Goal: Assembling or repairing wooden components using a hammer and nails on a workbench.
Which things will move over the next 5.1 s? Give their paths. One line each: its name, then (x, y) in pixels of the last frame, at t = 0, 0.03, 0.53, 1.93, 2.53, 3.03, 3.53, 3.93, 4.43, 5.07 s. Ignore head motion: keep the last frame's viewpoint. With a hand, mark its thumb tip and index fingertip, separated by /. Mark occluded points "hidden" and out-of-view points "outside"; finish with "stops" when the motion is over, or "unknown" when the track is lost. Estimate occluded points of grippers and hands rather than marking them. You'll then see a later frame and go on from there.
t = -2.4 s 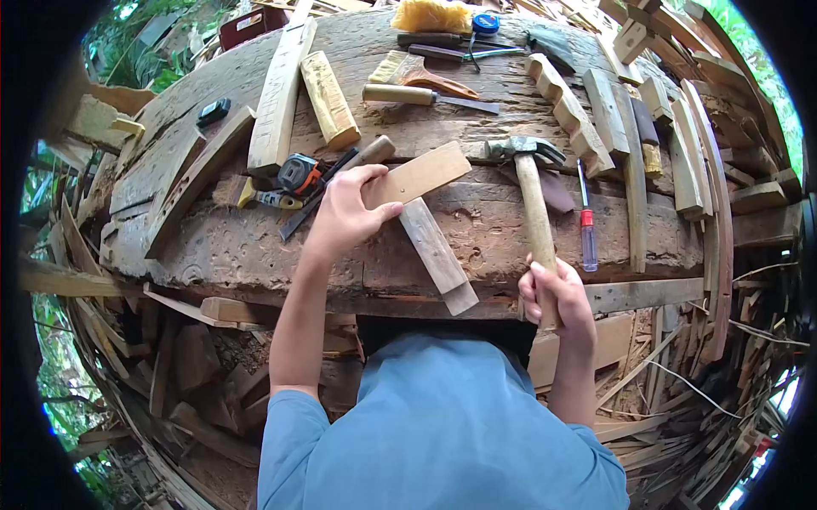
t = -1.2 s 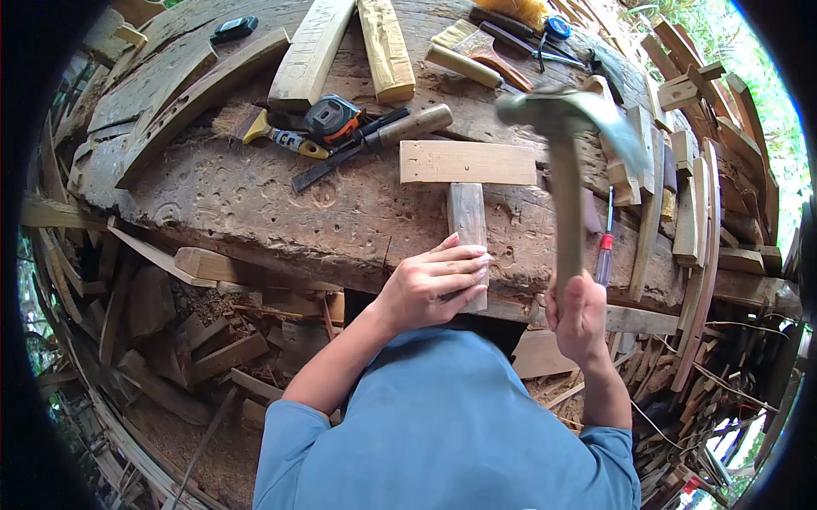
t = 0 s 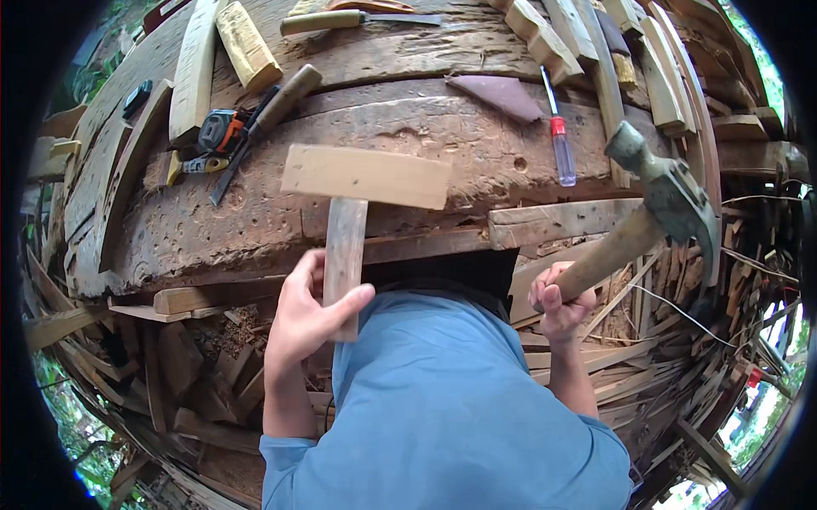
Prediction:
claw hammer with wooden handle: (634, 233) (631, 236) (585, 237) (468, 247) (481, 253) (601, 267) (619, 281) (701, 347) (687, 384) (484, 246)
T-shaped wooden assembly: (350, 213) (348, 222) (367, 300) (392, 269) (399, 266) stops
left hand: (366, 289)/(338, 256) (369, 300)/(344, 267) (369, 342)/(372, 328) (397, 303)/(409, 305) (404, 302)/(413, 305) stops
right hand: (547, 292)/(549, 287) (546, 293)/(547, 290) (522, 310)/(521, 309) (499, 308)/(514, 310) (508, 314)/(518, 310) (524, 323)/(530, 318) (531, 325)/(534, 316) (594, 360)/(564, 331) (569, 369)/(548, 345) (503, 308)/(522, 314)

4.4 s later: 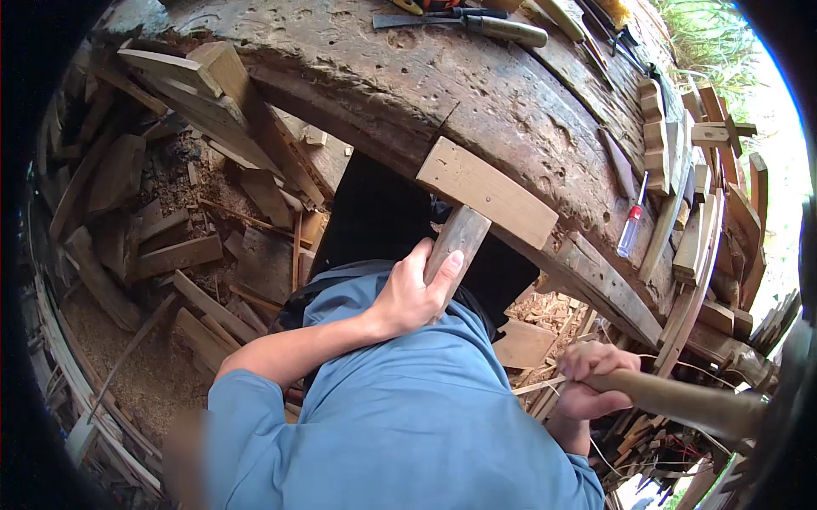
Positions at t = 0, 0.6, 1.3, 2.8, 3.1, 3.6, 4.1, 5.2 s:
claw hammer with wooden handle: (696, 404) (540, 257) (639, 296) (652, 252) (664, 301) (626, 333) (632, 306) (605, 197)
T-shaped wooden assembly: (468, 219) (472, 216) (470, 222) (462, 222) (449, 229) (494, 132) (538, 111) (524, 126)
left hand: (456, 256)/(443, 267) (461, 251)/(448, 261) (460, 254)/(444, 261) (455, 256)/(442, 263) (433, 262)/(420, 269) (449, 183)/(461, 113) (480, 153)/(506, 88) (475, 153)/(508, 122)
right hand: (607, 378)/(573, 360) (527, 316)/(529, 333) (586, 363)/(565, 351) (613, 297)/(592, 310) (615, 316)/(591, 313) (581, 353)/(560, 319) (585, 315)/(555, 305) (581, 255)/(572, 263)

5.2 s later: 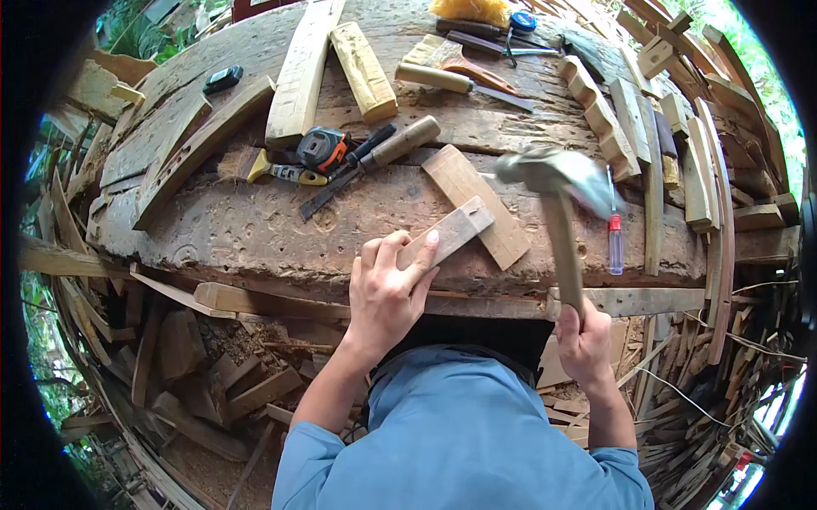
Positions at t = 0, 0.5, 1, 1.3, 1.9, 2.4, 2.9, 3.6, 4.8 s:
claw hammer with wooden handle: (563, 240) (638, 270) (626, 312) (610, 300) (591, 262) (565, 215) (558, 217) stops
T-shaped wooden assembly: (456, 227) (462, 227) (420, 188) (422, 178) (449, 192) (462, 206) (444, 192) (456, 176) (417, 183)
left hand: (429, 273)/(438, 237) (430, 273)/(437, 238) (398, 253)/(394, 212) (390, 249)/(425, 223) (404, 241)/(454, 236) (402, 252)/(453, 248) (447, 251)/(467, 217) (486, 243)/(482, 196) (421, 214)/(383, 186)
right hand: (559, 309)/(559, 313) (575, 319)/(564, 331) (585, 325)/(580, 327) (571, 321)/(568, 324) (560, 297)/(561, 308) (566, 237)/(573, 218) (486, 310)/(482, 298) (496, 303)/(515, 281) (687, 266)/(688, 264)

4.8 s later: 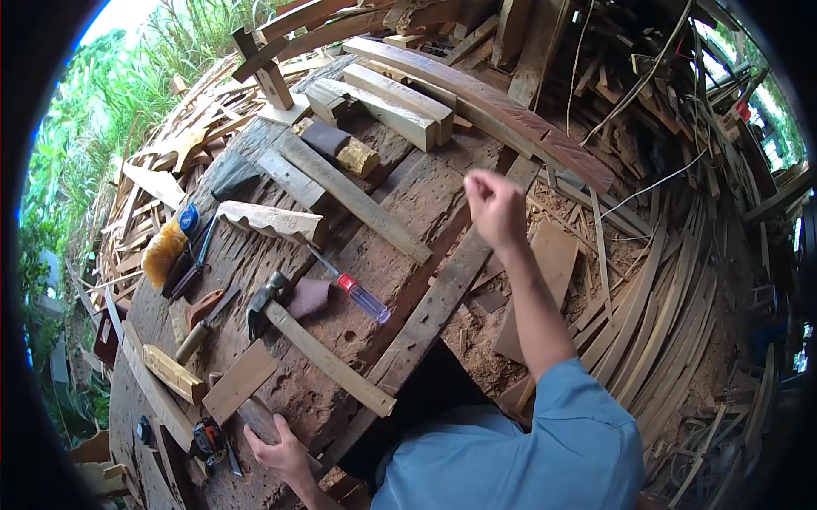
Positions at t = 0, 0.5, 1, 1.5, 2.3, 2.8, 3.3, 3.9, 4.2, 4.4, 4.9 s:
small yellowish wooden wedge: (462, 122) (463, 129) (486, 157) (433, 219) (312, 450) (305, 456) (303, 452) (303, 453) (303, 453) (302, 455) (320, 454)
left hand: (273, 418)/(246, 423) (266, 418)/(250, 421) (269, 416)/(250, 419) (293, 437)/(261, 421) (339, 457)/(333, 449) (324, 463)/(314, 448) (324, 458)/(311, 444) (317, 455)/(310, 442) (315, 455)/(307, 443) (316, 459)/(303, 444) (323, 447)/(335, 434)
right hand: (467, 180)/(468, 175) (471, 137)/(474, 135) (503, 171)/(506, 162) (461, 247)/(449, 235) (349, 407)/(331, 394) (345, 436)/(335, 413) (335, 438)/(317, 405) (333, 441)/(321, 407) (331, 443)/(319, 412) (333, 436)/(322, 412) (373, 459)/(378, 439)

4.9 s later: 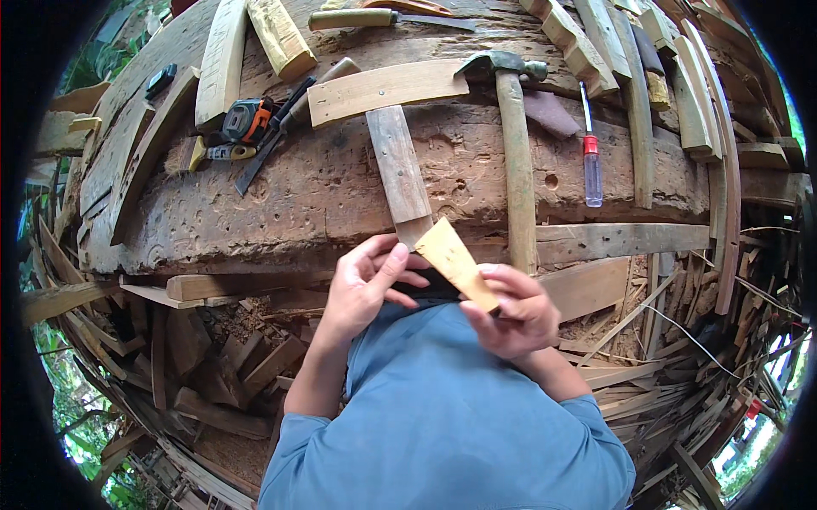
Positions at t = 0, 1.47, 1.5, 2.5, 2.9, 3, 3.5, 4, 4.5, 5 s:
small yellowish wooden wedge: (454, 261) (442, 237) (448, 232) (399, 241) (387, 240) (389, 240) (386, 238) (384, 239) (382, 252) (379, 246)
left hand: (401, 244)/(411, 239) (404, 233)/(420, 227) (401, 231)/(419, 227) (382, 241)/(403, 233) (364, 236)/(395, 231) (366, 236)/(394, 232) (389, 239)/(397, 230) (389, 239)/(396, 235) (381, 254)/(389, 252) (366, 265)/(355, 236)
right hand: (458, 306)/(502, 296) (449, 267)/(463, 218) (458, 262)/(471, 215) (433, 250)/(437, 225) (432, 247)/(416, 228) (438, 249)/(416, 228) (443, 248)/(411, 228) (431, 247)/(413, 221) (427, 242)/(432, 197) (424, 252)/(417, 226)

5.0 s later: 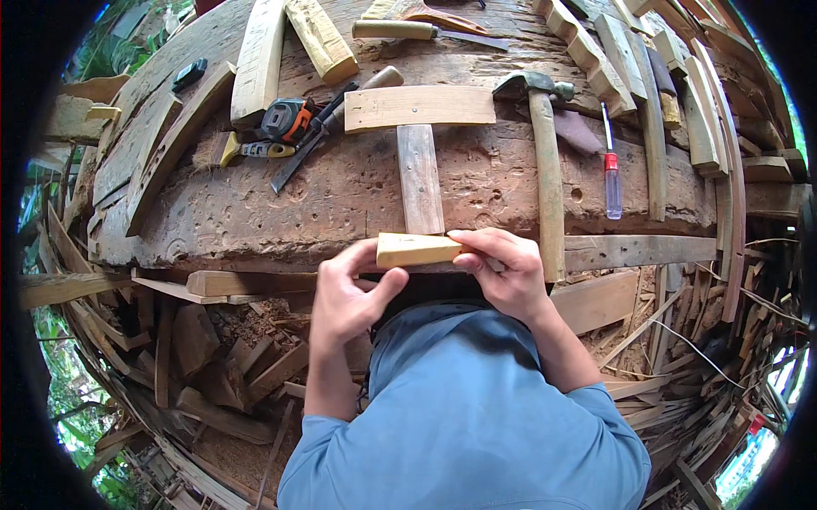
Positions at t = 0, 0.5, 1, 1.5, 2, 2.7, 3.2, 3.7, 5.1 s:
small yellowish wooden wedge: (416, 250) (411, 254) (402, 247) (394, 242) (399, 231) (388, 222) (391, 227) (413, 243) (407, 228)
left hand: (404, 268)/(390, 240) (402, 252)/(402, 248) (404, 241)/(405, 241) (401, 242)/(400, 237) (406, 232)/(399, 223) (398, 224)/(387, 218) (400, 229)/(390, 225) (425, 246)/(413, 237) (420, 231)/(409, 219)
right hand: (460, 257)/(456, 232) (451, 239)/(450, 255) (446, 230)/(443, 235) (437, 234)/(431, 238) (438, 234)/(441, 224) (637, 133)/(648, 129) (601, 80)/(617, 72) outside outside

